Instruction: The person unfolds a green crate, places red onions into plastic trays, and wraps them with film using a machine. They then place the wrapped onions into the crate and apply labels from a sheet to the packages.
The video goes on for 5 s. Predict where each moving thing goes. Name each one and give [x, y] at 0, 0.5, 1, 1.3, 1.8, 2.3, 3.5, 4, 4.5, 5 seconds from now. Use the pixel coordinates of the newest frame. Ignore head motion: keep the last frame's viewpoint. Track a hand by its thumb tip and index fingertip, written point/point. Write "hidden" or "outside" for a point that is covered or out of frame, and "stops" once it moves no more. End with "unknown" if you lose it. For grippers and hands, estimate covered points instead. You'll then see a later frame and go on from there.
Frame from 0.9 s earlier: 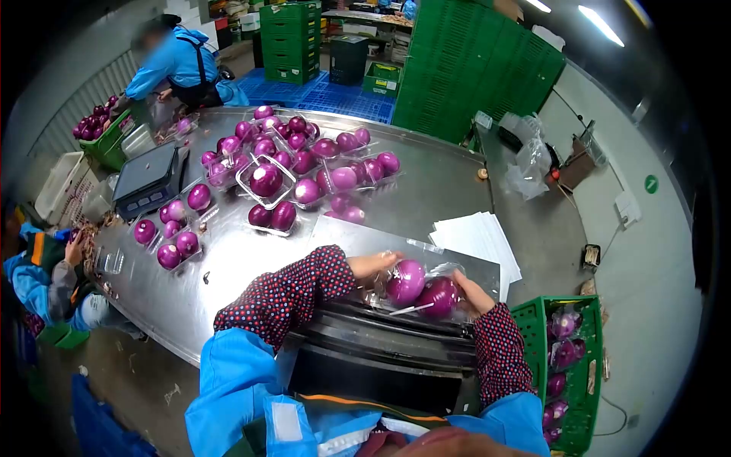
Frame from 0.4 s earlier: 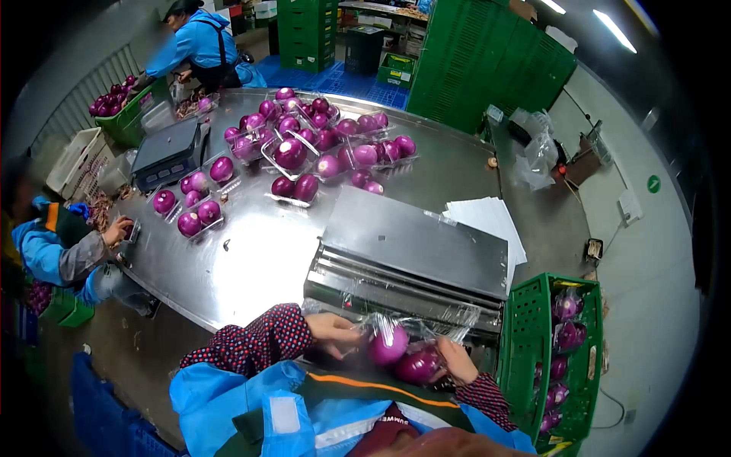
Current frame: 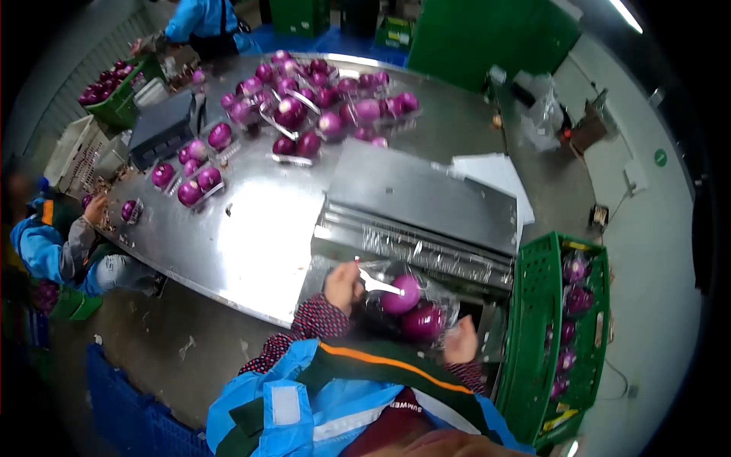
clear tray of two red onions: [411, 308] [381, 353] [559, 333] [586, 343] [573, 331] hidden hidden hidden hidden hidden
clear tray of two red onions: [200, 186] [200, 186] [200, 186] [200, 186] [200, 186] [200, 186] [437, 197] [457, 203] stops
clear plastic wrapping film: [417, 251] [417, 251] [417, 251] [417, 251] [417, 251] [417, 251] [417, 251] [424, 259] [464, 185] [447, 220]
left hand: [352, 262]/[358, 272] [343, 336]/[354, 336] [548, 319]/[544, 305] [519, 302]/[524, 287] [304, 251]/[291, 242] [188, 217]/[175, 222] [399, 194]/[395, 182] [390, 239]/[373, 237] [434, 112]/[450, 122] [437, 169]/[441, 176]
right hand: [469, 319]/[461, 324] [448, 373]/[442, 375] [581, 349]/[570, 326] [605, 348]/[598, 338] [585, 327]/[586, 327] [600, 311]/[601, 313] [479, 213]/[472, 207] [481, 264]/[485, 272] [555, 178]/[551, 176] [495, 189]/[478, 193]

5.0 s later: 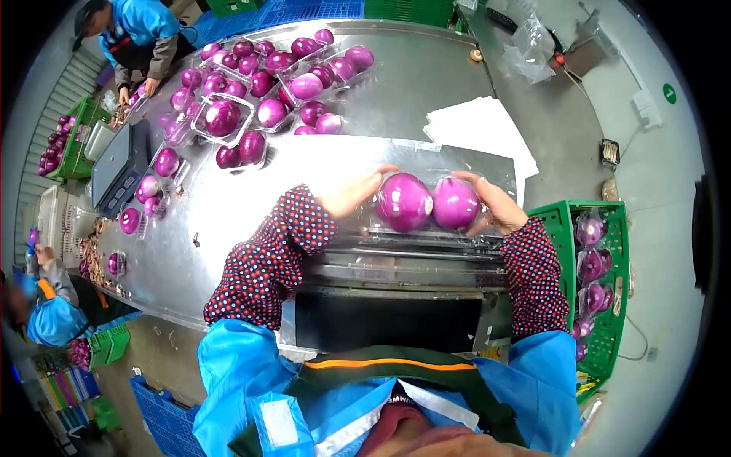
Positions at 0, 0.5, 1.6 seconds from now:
clear tray of two red onions: [428, 203] [400, 329] [400, 371]
clear plastic wrapping film: [420, 219] [399, 282] [439, 277]
left hand: [384, 173]/[397, 172] [328, 328]/[339, 318] [355, 348]/[385, 338]
right hand: [479, 175]/[458, 178] [456, 324]/[441, 316] [443, 397]/[442, 359]

